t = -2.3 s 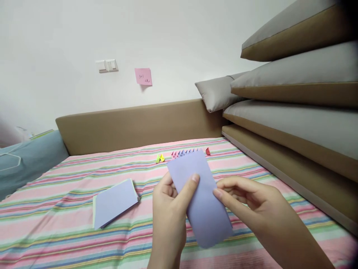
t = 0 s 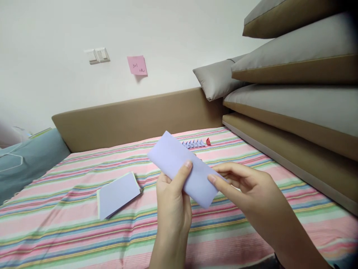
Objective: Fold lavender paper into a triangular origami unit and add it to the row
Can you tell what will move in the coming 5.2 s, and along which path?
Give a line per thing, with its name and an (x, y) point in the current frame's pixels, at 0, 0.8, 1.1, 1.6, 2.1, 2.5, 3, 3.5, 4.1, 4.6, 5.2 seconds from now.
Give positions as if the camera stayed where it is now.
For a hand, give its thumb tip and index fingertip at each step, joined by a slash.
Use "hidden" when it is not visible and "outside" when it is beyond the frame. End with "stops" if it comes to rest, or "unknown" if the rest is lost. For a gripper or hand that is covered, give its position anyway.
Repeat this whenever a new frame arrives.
lavender paper sheet: (186, 169) (178, 168) (178, 168) (178, 168) (178, 168) (193, 171) (197, 173) stops
left hand: (193, 162)/(186, 158) (181, 156)/(173, 153) (182, 156)/(174, 152) (182, 155)/(175, 153) (184, 159)/(177, 155) (204, 165)/(197, 164) (209, 168)/(201, 168) (209, 169)/(202, 169) (210, 169)/(202, 173) stops
right hand: (209, 178)/(203, 173) (207, 175)/(206, 178) (207, 175)/(204, 177) (207, 175)/(201, 174) (206, 175)/(203, 174) (210, 173)/(204, 170) (213, 174)/(211, 176) (215, 174)/(211, 177) (214, 174)/(207, 173) stops

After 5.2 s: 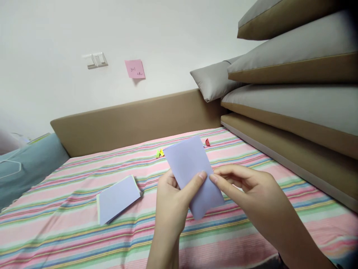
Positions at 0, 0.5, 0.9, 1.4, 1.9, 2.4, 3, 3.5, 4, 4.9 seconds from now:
lavender paper sheet: (194, 176) (195, 179) (199, 178) (204, 170) (202, 165) (198, 170) (199, 171) (199, 171) (200, 172) (204, 171)
left hand: (208, 171)/(200, 174) (205, 171)/(200, 173) (207, 171)/(202, 171) (213, 175)/(208, 169) (211, 172)/(207, 166) (208, 167)/(200, 165) (211, 170)/(203, 170) (211, 169)/(203, 169) (207, 169)/(201, 167) (194, 168)/(189, 168)
right hand: (211, 176)/(205, 175) (212, 175)/(206, 183) (210, 177)/(211, 184) (214, 170)/(212, 172) (215, 168)/(213, 172) (211, 172)/(211, 177) (211, 172)/(213, 176) (211, 171)/(212, 176) (212, 170)/(213, 175) (215, 167)/(214, 170)

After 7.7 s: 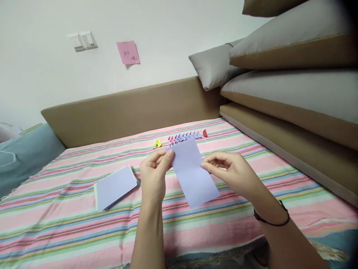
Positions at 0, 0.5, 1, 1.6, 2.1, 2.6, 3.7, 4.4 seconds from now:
lavender paper sheet: (194, 173) (191, 161) (191, 167) (198, 159) (200, 167) (199, 181) (210, 200) (211, 199)
left hand: (174, 152)/(172, 158) (165, 147)/(172, 150) (187, 160)/(189, 172) (190, 156)/(189, 168) (193, 158)/(194, 165) (176, 152)/(178, 151) (201, 198)/(204, 195) (212, 234)/(208, 192)
right hand: (202, 164)/(201, 168) (207, 159)/(205, 164) (213, 167)/(204, 168) (211, 157)/(209, 162) (209, 164)/(209, 168) (205, 174)/(208, 179) (214, 196)/(218, 200) (215, 197)/(217, 199)

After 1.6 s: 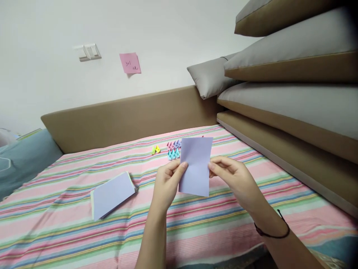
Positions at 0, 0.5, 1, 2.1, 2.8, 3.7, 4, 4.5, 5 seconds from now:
lavender paper sheet: (196, 166) (198, 174) (197, 188) (209, 207) (209, 207) (209, 207) (209, 207) (208, 207) (202, 186)
left hand: (188, 163)/(187, 175) (191, 165)/(192, 172) (175, 159)/(176, 158) (199, 206)/(203, 202) (211, 243)/(206, 199) (204, 218)/(198, 200) (206, 220)/(196, 194) (207, 219)/(193, 189) (194, 186)/(196, 188)
right hand: (208, 164)/(206, 169) (207, 171)/(207, 175) (203, 181)/(205, 185) (213, 204)/(217, 208) (213, 204)/(216, 207) (213, 204)/(216, 207) (212, 204)/(216, 207) (212, 204)/(216, 206) (209, 185)/(210, 174)

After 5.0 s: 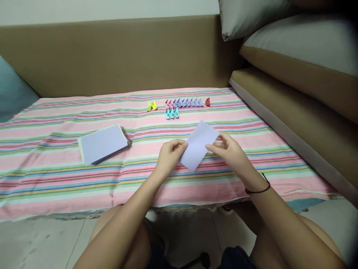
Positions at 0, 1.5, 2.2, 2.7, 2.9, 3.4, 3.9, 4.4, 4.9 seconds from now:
lavender paper sheet: (198, 146) (198, 150) (194, 143) (208, 146) (202, 149) (185, 145) (191, 136) (190, 139) (188, 136)
left hand: (190, 145)/(190, 148) (173, 142)/(176, 145) (189, 139)/(189, 143) (196, 139)/(189, 128) (194, 138)/(191, 136) (182, 133)/(176, 130) (187, 136)/(181, 129) (189, 133)/(194, 132) (185, 132)/(189, 131)
right hand: (207, 146)/(208, 136) (208, 140)/(207, 143) (200, 137)/(197, 137) (197, 140)/(194, 144) (192, 145)/(189, 152) (198, 136)/(191, 144) (199, 138)/(198, 144) (193, 142)/(194, 147) (200, 136)/(201, 142)

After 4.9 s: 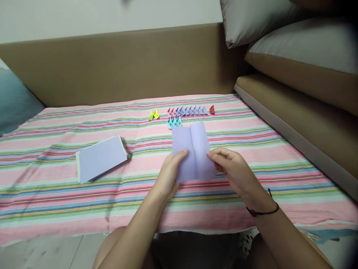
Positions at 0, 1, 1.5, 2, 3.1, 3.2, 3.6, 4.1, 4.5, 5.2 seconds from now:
lavender paper sheet: (194, 153) (196, 152) (199, 156) (202, 159) (199, 164) (199, 164) (208, 148) (198, 161) (187, 156) (200, 154)
left hand: (190, 149)/(195, 146) (200, 155)/(200, 153) (194, 161)/(196, 155) (199, 162)/(200, 159) (195, 161)/(198, 161) (192, 158)/(195, 160) (165, 146)/(170, 146) (194, 158)/(196, 160) (184, 154)/(187, 156) (176, 151)/(180, 151)
right hand: (208, 154)/(209, 160) (204, 154)/(205, 147) (203, 160)/(206, 141) (206, 160)/(205, 158) (203, 160)/(202, 163) (206, 158)/(204, 161) (224, 148)/(221, 150) (205, 159)/(201, 159) (221, 149)/(218, 150) (219, 150)/(216, 152)

